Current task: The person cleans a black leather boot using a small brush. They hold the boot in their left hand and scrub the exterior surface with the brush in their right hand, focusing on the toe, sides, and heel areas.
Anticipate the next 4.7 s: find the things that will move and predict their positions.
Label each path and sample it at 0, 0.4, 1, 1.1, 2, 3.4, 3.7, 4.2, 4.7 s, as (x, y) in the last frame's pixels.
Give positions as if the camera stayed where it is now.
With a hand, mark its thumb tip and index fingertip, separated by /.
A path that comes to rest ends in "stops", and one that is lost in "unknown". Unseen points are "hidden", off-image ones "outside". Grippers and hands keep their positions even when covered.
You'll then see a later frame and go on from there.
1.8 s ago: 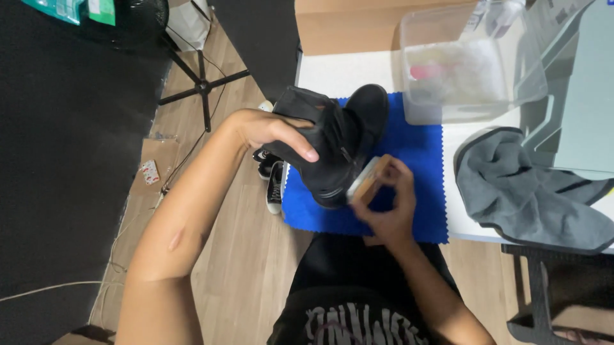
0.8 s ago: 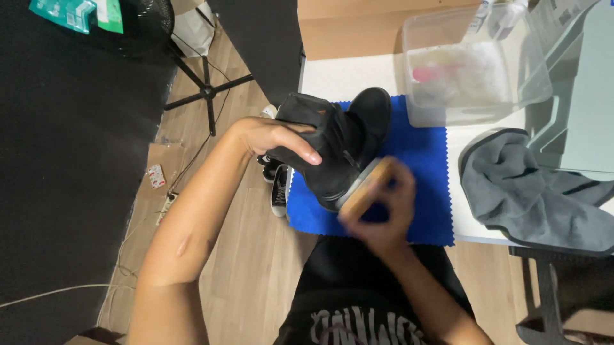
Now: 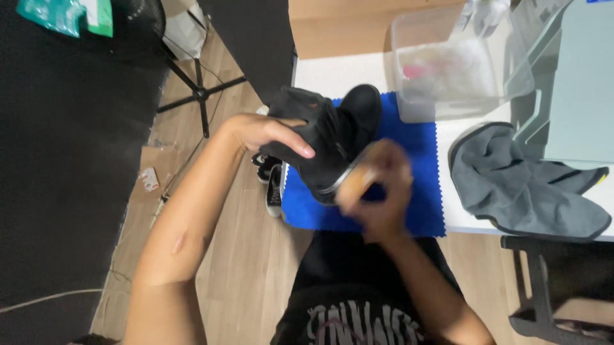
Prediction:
black leather boot: (326, 141) (330, 140) (320, 151) (325, 154) (337, 157) (356, 129) (353, 127) (327, 135) (320, 135)
small wooden brush: (355, 182) (418, 213) (422, 208) (417, 205) (380, 199) (384, 185) (429, 194) (381, 252) (370, 252)
left hand: (307, 157)/(326, 154) (306, 182)/(303, 176) (329, 111)/(295, 125) (339, 116)/(305, 130) (344, 148)/(335, 155) (378, 125)/(373, 133) (372, 125)/(369, 133) (332, 137)/(335, 123) (316, 132)/(312, 115)
right hand: (342, 205)/(370, 176) (407, 231)/(434, 203) (412, 227)/(439, 201) (407, 226)/(435, 198) (340, 216)/(375, 208) (360, 187)/(410, 175) (432, 204)/(444, 189) (376, 280)/(376, 243) (359, 284)/(365, 244)

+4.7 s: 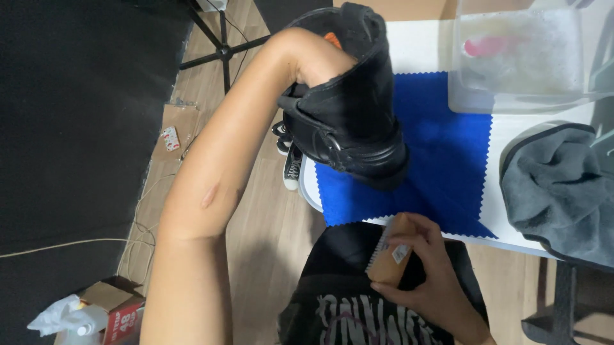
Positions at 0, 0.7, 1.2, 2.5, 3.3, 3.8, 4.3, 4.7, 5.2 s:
black leather boot: (350, 113) (348, 124) (368, 147) (343, 134) (344, 129) (341, 132) (343, 129) (352, 125) (424, 108)
small wooden brush: (391, 253) (354, 250) (335, 244) (401, 246) (387, 245) (388, 245) (385, 248) (392, 241) (420, 208)
left hand: (347, 111)/(344, 88) (330, 133)/(329, 124) (359, 162)/(343, 151) (334, 188)/(326, 186) (328, 185)/(327, 176) (327, 187)/(325, 186) (334, 197)/(321, 197) (337, 183)/(320, 188) (377, 165)/(359, 154)
right hand: (375, 286)/(388, 244) (341, 287)/(355, 195) (319, 266)/(336, 185) (383, 283)/(411, 228) (368, 273)/(389, 207) (366, 275)/(387, 208) (365, 278)/(385, 212) (369, 266)/(399, 216) (392, 226)/(439, 178)

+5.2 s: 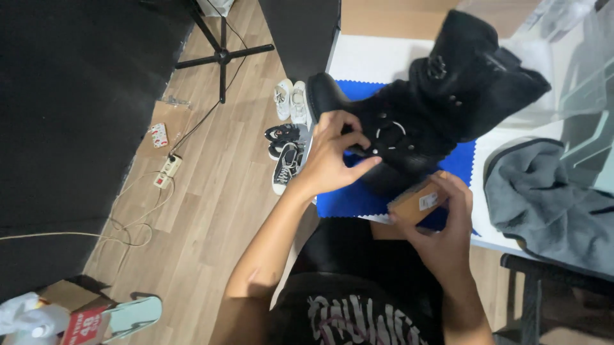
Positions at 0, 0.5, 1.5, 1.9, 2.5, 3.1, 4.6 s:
black leather boot: (427, 110) (420, 107) (401, 114) (394, 95) (322, 71) (347, 78) (395, 97)
small wooden brush: (418, 201) (407, 206) (406, 210) (454, 201) (336, 244) (399, 245) (430, 166)
blue cloth with zigzag edges: (389, 190) (389, 190) (389, 190) (389, 190) (389, 190) (374, 168) (397, 168)
left hand: (380, 161)/(364, 150) (359, 136)/(356, 151) (367, 152)/(373, 84) (388, 133)/(352, 95) (327, 64)/(285, 50) (347, 88)/(329, 81) (391, 127)/(351, 101)
right hand: (391, 218)/(437, 175) (383, 228)/(415, 188) (388, 233)/(425, 185) (426, 217)/(479, 194) (330, 272)/(330, 220) (392, 274)/(396, 225) (392, 181)/(444, 168)

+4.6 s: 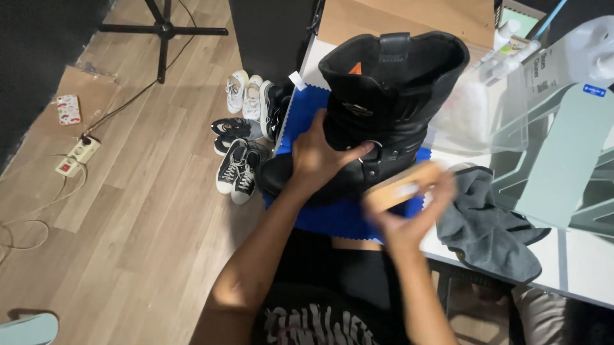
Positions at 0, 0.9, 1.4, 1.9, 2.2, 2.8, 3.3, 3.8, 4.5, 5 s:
black leather boot: (374, 120) (355, 123) (343, 146) (331, 147) (332, 160) (294, 165) (298, 161) (295, 165) (305, 155) (319, 146)
small wooden brush: (401, 189) (459, 219) (394, 203) (396, 200) (429, 212) (439, 223) (391, 221) (355, 233) (368, 193) (372, 173)
left hand: (370, 149)/(329, 116) (346, 156)/(314, 104) (336, 175)/(319, 124) (336, 180)/(318, 125) (336, 194)/(304, 134) (289, 129)/(266, 109) (302, 127)/(278, 106) (309, 128)/(284, 107) (311, 131)/(286, 101) (319, 140)/(293, 102)
right hand: (364, 200)/(414, 192) (449, 233)/(490, 225) (358, 224)/(407, 205) (372, 234)/(427, 186) (402, 228)/(457, 206) (409, 242)/(464, 219) (368, 254)/(416, 209) (343, 268)/(369, 212) (344, 240)/(382, 195) (352, 221)/(387, 170)

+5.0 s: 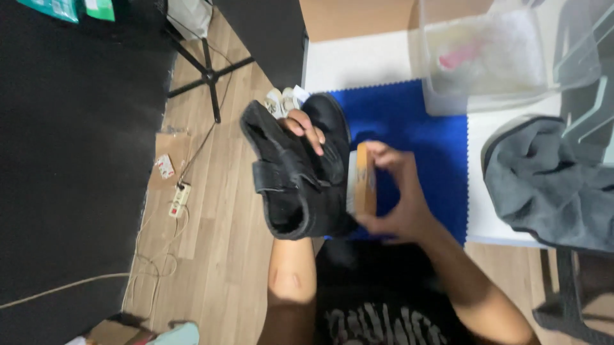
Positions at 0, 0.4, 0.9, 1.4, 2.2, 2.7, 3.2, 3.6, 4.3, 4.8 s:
black leather boot: (302, 171) (297, 187) (298, 182) (313, 175) (311, 186) (306, 174) (308, 185) (328, 169) (327, 188) (314, 192)
small wooden brush: (361, 182) (342, 255) (397, 177) (398, 199) (375, 172) (403, 161) (384, 220) (380, 208) (372, 188) (399, 198)
left hand: (296, 168)/(269, 138) (293, 163)/(264, 129) (288, 181)/(256, 131) (354, 244)/(317, 215) (283, 225)/(282, 220) (327, 228)/(321, 202) (377, 253)/(307, 234) (338, 200)/(332, 212) (319, 186)/(342, 165) (296, 202)/(307, 193)
right hand: (353, 235)/(374, 175) (342, 292)/(361, 226) (376, 201)/(421, 160) (392, 213)/(426, 178) (355, 182)/(391, 158) (395, 182)/(438, 146) (400, 191)/(425, 169) (382, 193)/(417, 162) (368, 217)/(407, 173) (382, 233)/(439, 180)

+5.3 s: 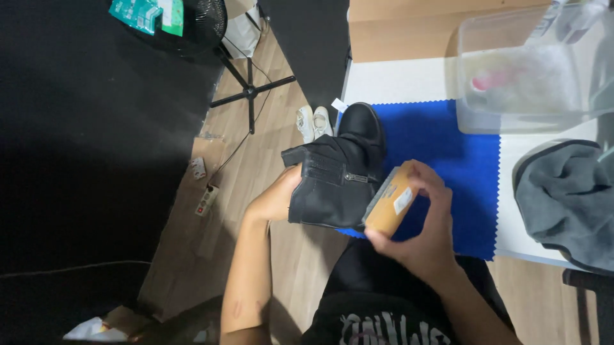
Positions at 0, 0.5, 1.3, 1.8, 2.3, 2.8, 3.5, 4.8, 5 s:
small wooden brush: (391, 201) (374, 199) (400, 121) (383, 163) (412, 113) (414, 104) (415, 135) (409, 161) (454, 169)
right hand: (370, 235)/(411, 179) (358, 238)/(393, 177) (370, 151)/(401, 107) (368, 187)/(409, 135) (377, 145)/(427, 97) (378, 135)/(427, 89) (395, 151)/(442, 114) (384, 212)/(428, 164) (448, 196)/(497, 162)

